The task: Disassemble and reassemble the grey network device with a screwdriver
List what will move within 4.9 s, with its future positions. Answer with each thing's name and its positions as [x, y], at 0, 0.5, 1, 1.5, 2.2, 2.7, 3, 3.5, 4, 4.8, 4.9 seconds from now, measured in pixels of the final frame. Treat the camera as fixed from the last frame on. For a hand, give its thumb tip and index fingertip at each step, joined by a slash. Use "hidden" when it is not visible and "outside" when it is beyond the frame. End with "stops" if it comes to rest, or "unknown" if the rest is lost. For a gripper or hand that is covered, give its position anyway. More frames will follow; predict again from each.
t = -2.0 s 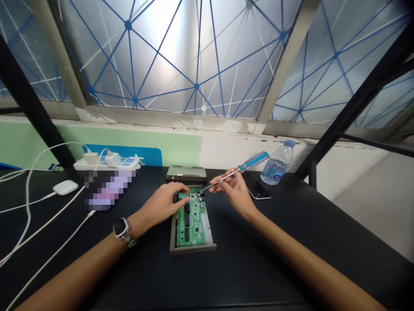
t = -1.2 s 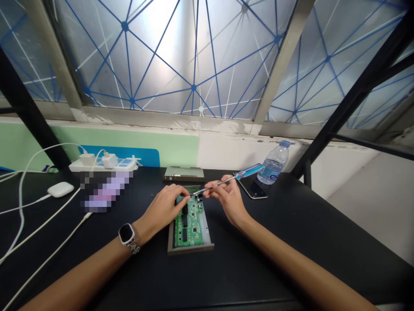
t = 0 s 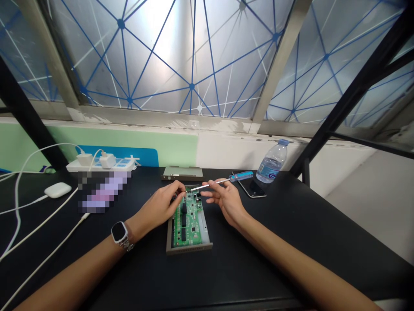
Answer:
blue-handled screwdriver: [223, 181] [228, 178] [223, 182] [221, 182] [219, 181] [221, 171] [201, 149] [192, 153] [193, 156] stops
grey network device with green circuit board: [188, 221] [188, 221] [188, 221] [188, 221] [188, 221] [206, 220] stops
left hand: [183, 193]/[185, 195] [171, 182]/[172, 184] [151, 191]/[153, 194] [151, 189]/[155, 191] [179, 208]/[182, 194] [195, 198]/[192, 188] [195, 199]/[191, 185] [193, 201]/[191, 182] [192, 201]/[191, 182] [192, 178]/[197, 179] [192, 178]/[195, 180]
right hand: [209, 181]/[216, 184] [218, 175]/[221, 180] [210, 181]/[216, 185] [209, 183]/[214, 186] [210, 181]/[214, 184] [209, 172]/[215, 175] [188, 162]/[196, 160] [187, 167]/[190, 165] [188, 172]/[190, 169] [187, 172]/[186, 170] [186, 172]/[186, 170]

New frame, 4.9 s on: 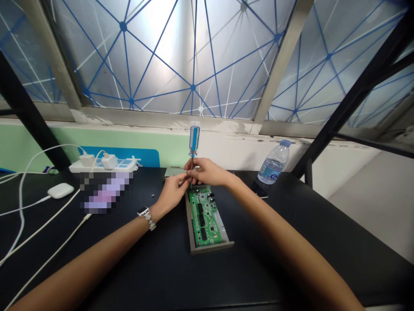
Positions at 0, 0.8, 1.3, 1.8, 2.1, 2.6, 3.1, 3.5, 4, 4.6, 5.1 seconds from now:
left hand: [194, 179]/[197, 181] [192, 180]/[196, 178] [193, 202]/[192, 183] [192, 202]/[193, 182] [191, 203]/[193, 180] [191, 189]/[194, 177] [190, 187]/[194, 178] [191, 181]/[198, 177] [192, 181]/[196, 181] [193, 181]/[196, 181] [195, 180]/[194, 183]
right hand: [187, 174]/[187, 171] [185, 156]/[199, 162] [188, 155]/[200, 161] [189, 155]/[200, 161] [189, 157]/[195, 160] [189, 156]/[193, 159] [189, 156]/[191, 160] [188, 156]/[186, 161] [187, 167]/[191, 161] [189, 169]/[190, 172] [190, 169]/[189, 170]

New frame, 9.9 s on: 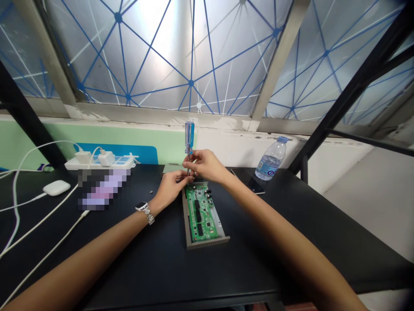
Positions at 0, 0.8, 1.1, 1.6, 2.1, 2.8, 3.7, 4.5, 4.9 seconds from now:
blue-handled screwdriver: [189, 155] [192, 155] [192, 154] [217, 155] [229, 174] [228, 179] stops
left hand: [193, 178]/[193, 178] [194, 177]/[194, 177] [190, 179]/[190, 177] [183, 186]/[186, 185] [187, 201]/[188, 199] [187, 195]/[190, 195] [187, 191]/[189, 192] [187, 189]/[188, 190] [162, 185]/[162, 187]
right hand: [184, 165]/[186, 165] [186, 168]/[189, 167] [188, 167]/[190, 168] [207, 162]/[210, 166] [211, 182]/[224, 178] [212, 183]/[224, 180] [214, 183]/[225, 180] [213, 181]/[223, 180] [215, 180]/[225, 179]

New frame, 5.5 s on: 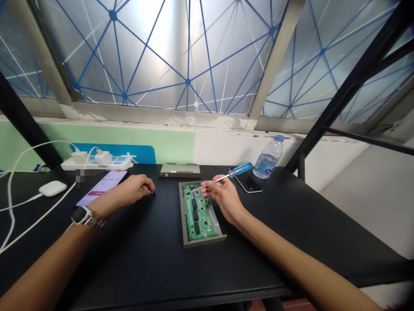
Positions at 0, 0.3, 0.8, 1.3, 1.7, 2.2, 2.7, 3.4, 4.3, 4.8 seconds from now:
blue-handled screwdriver: [221, 178] [221, 178] [220, 178] [223, 175] [228, 172] [238, 165] [262, 156] [237, 161] [199, 151] [197, 152]
grey network device with green circuit board: [200, 215] [200, 215] [200, 215] [200, 215] [200, 215] [213, 216] [202, 212] stops
small silver screw: [151, 193] [154, 193] [157, 193] [161, 194] [165, 194] [165, 194] [165, 194] hidden hidden hidden
left hand: [148, 192]/[153, 192] [150, 193]/[155, 193] [150, 194]/[156, 197] [160, 193]/[165, 194] [167, 197]/[171, 191] [197, 227]/[194, 208] [217, 197]/[217, 200] [182, 182]/[187, 189] [196, 176]/[198, 176] [194, 177]/[197, 178]
right hand: [207, 182]/[217, 180] [207, 182]/[217, 180] [206, 182]/[216, 180] [208, 180]/[218, 178] [213, 176]/[222, 175] [225, 169]/[233, 167] [240, 159]/[250, 158] [219, 170]/[224, 166] [192, 167]/[195, 164] [192, 168]/[192, 165]

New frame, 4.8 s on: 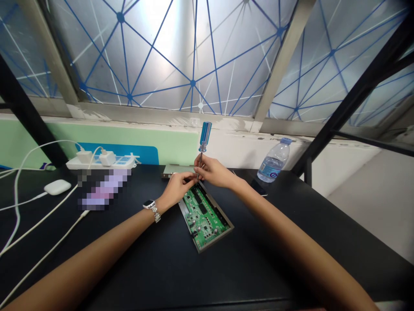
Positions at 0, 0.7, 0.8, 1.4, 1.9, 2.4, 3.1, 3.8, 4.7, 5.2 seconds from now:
right hand: [195, 171]/[196, 167] [194, 151]/[210, 158] [195, 150]/[210, 157] [195, 151]/[205, 158] [194, 152]/[199, 157] [195, 153]/[198, 156] [196, 153]/[198, 157] [196, 167]/[201, 169] [197, 168]/[199, 170] [197, 167]/[197, 169]

